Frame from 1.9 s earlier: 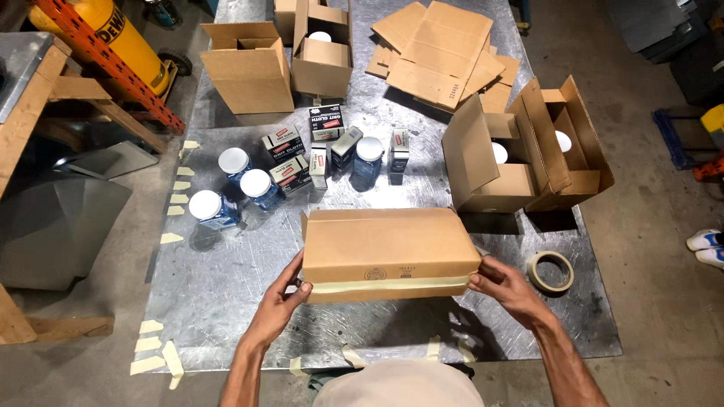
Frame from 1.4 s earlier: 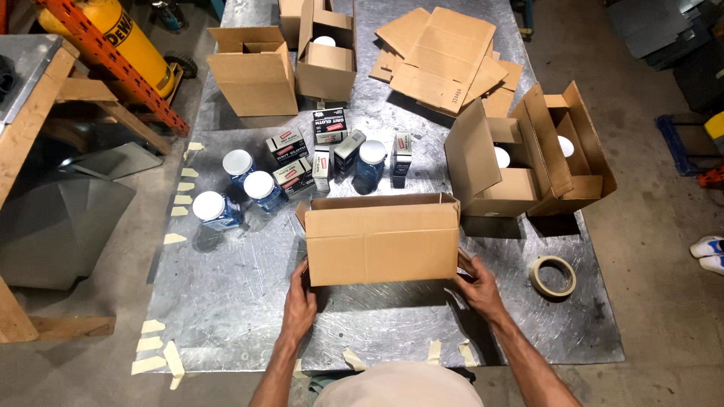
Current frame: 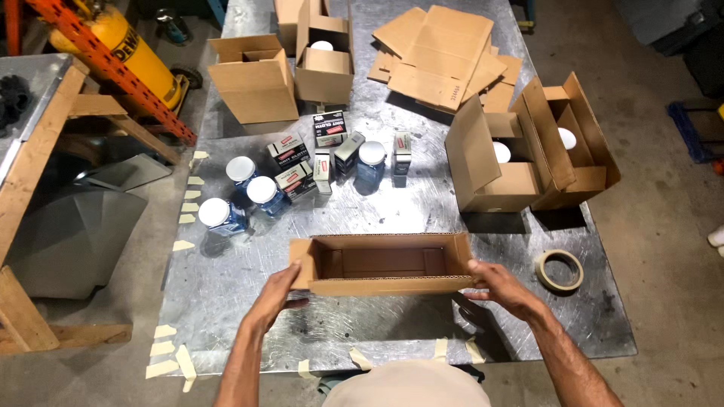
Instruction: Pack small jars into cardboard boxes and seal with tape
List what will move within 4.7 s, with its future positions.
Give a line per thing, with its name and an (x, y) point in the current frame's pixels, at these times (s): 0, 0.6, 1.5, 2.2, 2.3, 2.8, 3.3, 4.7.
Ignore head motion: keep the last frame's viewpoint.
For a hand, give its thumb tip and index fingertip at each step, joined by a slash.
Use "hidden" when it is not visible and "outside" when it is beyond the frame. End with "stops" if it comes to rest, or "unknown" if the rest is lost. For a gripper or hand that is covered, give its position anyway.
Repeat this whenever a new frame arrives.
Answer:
long cardboard box: (382, 263) (389, 268) (393, 274) (393, 273) (394, 274) (392, 273) stops
small grit cloth carton: (402, 157) (402, 157) (402, 157) (408, 144) (395, 175) (387, 262) (386, 270) hidden
left hand: (300, 260)/(310, 267) (335, 287)/(319, 246) (340, 316)/(326, 237) (341, 317)/(328, 236) (341, 317)/(327, 236) (340, 316)/(327, 235) (340, 320)/(328, 239) (348, 267)/(337, 257)
right hand: (471, 263)/(464, 269) (471, 265)/(451, 249) (436, 226)/(443, 225) (416, 150)/(422, 128) (412, 188)/(405, 155) (408, 268)/(400, 246) (444, 265)/(442, 258) (446, 266)/(444, 252)

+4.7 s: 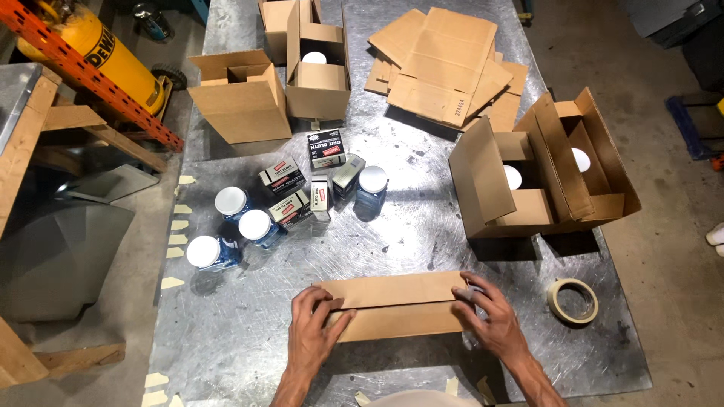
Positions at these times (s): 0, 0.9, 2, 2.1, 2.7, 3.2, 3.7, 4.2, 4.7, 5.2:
long cardboard box: (394, 306) (406, 270) (461, 194) (456, 197) stops
long cardboard box with printed stamp: (442, 66) (442, 66) (442, 66) (442, 66) (442, 63) (441, 52) (441, 80) (382, 330) (395, 323) (389, 316)
left hand: (352, 313)/(339, 302) (375, 294)/(349, 301) (449, 217)/(421, 216) (434, 202)/(412, 205) (397, 103)/(384, 91) (397, 72)/(388, 70) (315, 117)/(317, 94) (249, 327)/(277, 308) (296, 345)/(302, 305) (302, 351)/(288, 324)
right hand: (457, 307)/(454, 291) (427, 276)/(453, 258) (483, 223)/(494, 216) (498, 198)/(511, 195) (476, 95)/(482, 92) (466, 78)/(484, 80) (574, 51)/(552, 52) (499, 296)/(501, 284) (500, 333)/(474, 287) (490, 300)/(480, 279)

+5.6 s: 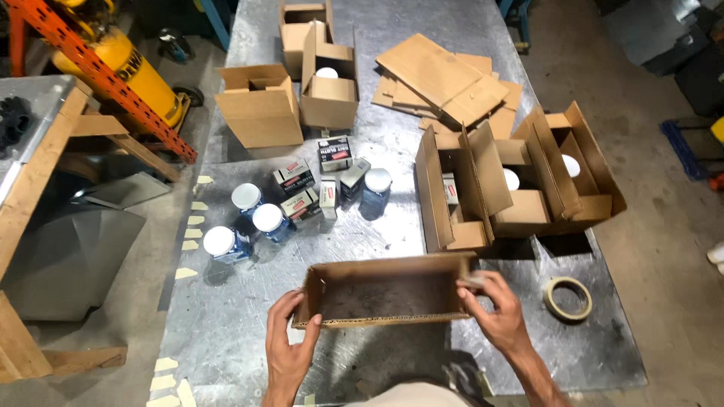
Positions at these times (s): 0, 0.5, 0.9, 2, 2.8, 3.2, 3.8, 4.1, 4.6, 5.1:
long cardboard box with printed stamp: (387, 291) (384, 293) (384, 298) (382, 301) (382, 303) (381, 303) (380, 302) (379, 302) (386, 307) (383, 307)
strip of masking tape: (372, 391) (372, 391) (372, 391) (372, 391) (372, 391) (372, 391) outside outside outside (407, 317)
left hand: (315, 319)/(302, 296) (332, 311)/(324, 300) (336, 303)/(308, 260) (282, 399)/(284, 384) (395, 400)/(378, 393) (382, 403)/(358, 393) (398, 400)/(393, 395) outside outside (400, 311)/(397, 306)
right hand: (462, 294)/(459, 280) (449, 305)/(446, 287) (441, 297)/(450, 254) (425, 287)/(422, 273) (424, 291)/(429, 283) (422, 291)/(423, 279) (423, 290)/(428, 283) (426, 292)/(420, 269) (434, 294)/(409, 281) (413, 291)/(405, 283)

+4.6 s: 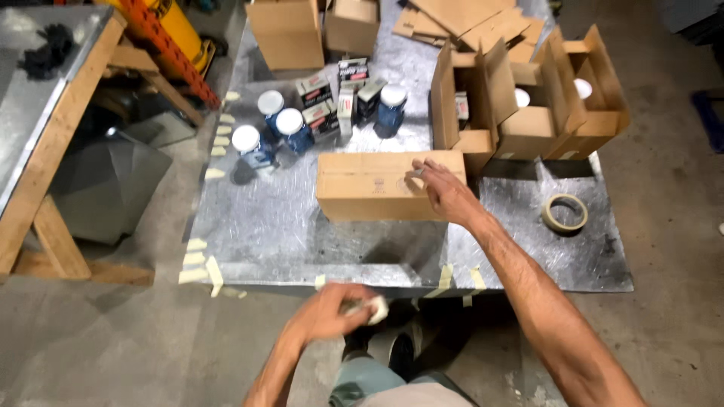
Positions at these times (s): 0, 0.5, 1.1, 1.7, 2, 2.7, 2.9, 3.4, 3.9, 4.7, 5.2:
long cardboard box with printed stamp: (388, 184) (387, 180) (377, 169) (381, 168) (380, 167) (381, 171) (381, 172) (383, 176) (384, 174) (397, 176) (397, 178)
strip of masking tape: (376, 309) (404, 173) (365, 152) (362, 158) (361, 151) (365, 152) (363, 153) (366, 161) (373, 156) (399, 154) (405, 159)
left hand: (374, 307)/(377, 311) (400, 178)/(398, 180) (336, 164)/(341, 158) (324, 180)/(323, 179) (322, 171)/(327, 169) (306, 167)/(316, 168) (307, 171)/(317, 172) (315, 179)/(317, 182) (343, 161)/(347, 170) (351, 178)/(352, 177) (350, 182)/(352, 177)
right hand: (433, 185)/(411, 173) (413, 170)/(408, 173) (406, 159)/(407, 175) (410, 160)/(415, 177) (412, 159)/(416, 176) (412, 161)/(415, 171) (415, 162)/(417, 173) (417, 166)/(419, 175) (417, 163)/(421, 170) (452, 156)/(451, 156) (472, 163)/(478, 155)

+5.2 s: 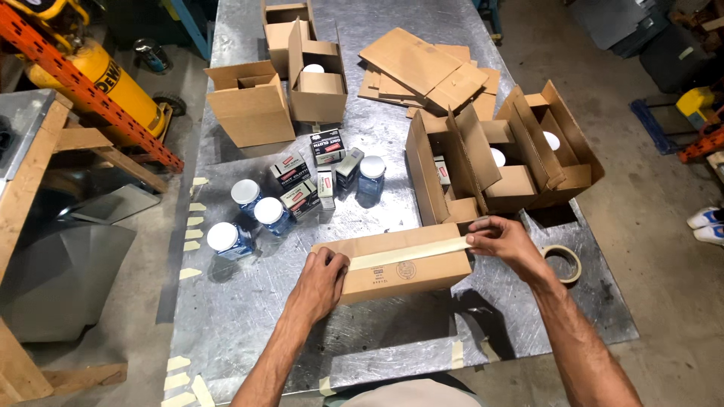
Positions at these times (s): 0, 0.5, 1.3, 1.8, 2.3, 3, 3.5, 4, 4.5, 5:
long cardboard box with printed stamp: (393, 262) (392, 262) (391, 261) (389, 260) (392, 261) (389, 264) (389, 266) (391, 288) (384, 288) (386, 282)
strip of masking tape: (403, 254) (401, 255) (389, 258) (387, 259) (389, 258) (388, 259) (386, 258) (394, 328) hidden hidden
left hand: (344, 273)/(345, 267) (342, 274)/(345, 268) (383, 289)/(380, 258) (364, 296)/(339, 265) (359, 288)/(302, 266) (338, 263)/(318, 269) (312, 276)/(313, 271) (310, 309)/(311, 273) (302, 291)/(300, 282) (298, 285)/(280, 263)
right hand: (467, 241)/(470, 228) (461, 252)/(468, 239) (395, 290)/(402, 258) (431, 280)/(448, 253) (442, 272)/(465, 249) (434, 252)/(458, 247) (463, 251)/(451, 242) (482, 246)/(455, 257) (463, 272)/(454, 262) (471, 273)/(470, 262)

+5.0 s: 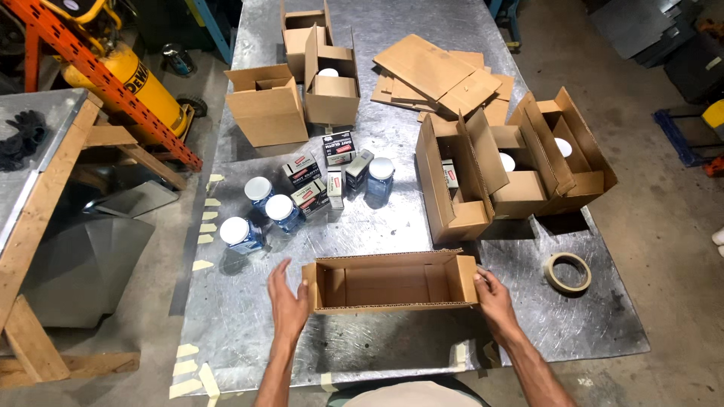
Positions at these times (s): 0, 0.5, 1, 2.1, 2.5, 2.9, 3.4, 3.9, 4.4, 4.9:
blue jar with white lid: (284, 214) (284, 214) (284, 214) (284, 214) (283, 210) (329, 213) (394, 279) (386, 276) (386, 276) hidden
left hand: (304, 281)/(288, 259) (319, 249)/(321, 253) (324, 235)/(323, 236) (318, 193)/(311, 185) (291, 222)/(282, 196) (338, 233)/(327, 195) (381, 286)/(397, 264) (281, 253)/(280, 253) (352, 286)/(337, 272) (344, 281)/(336, 280)
right hand: (476, 277)/(476, 267) (429, 295)/(423, 290) (430, 296)/(425, 272) (434, 290)/(437, 248) (436, 291)/(438, 247) (435, 289)/(438, 248) (434, 287)/(436, 246) (496, 254)/(488, 248) (442, 286)/(444, 266) (444, 285)/(447, 275)

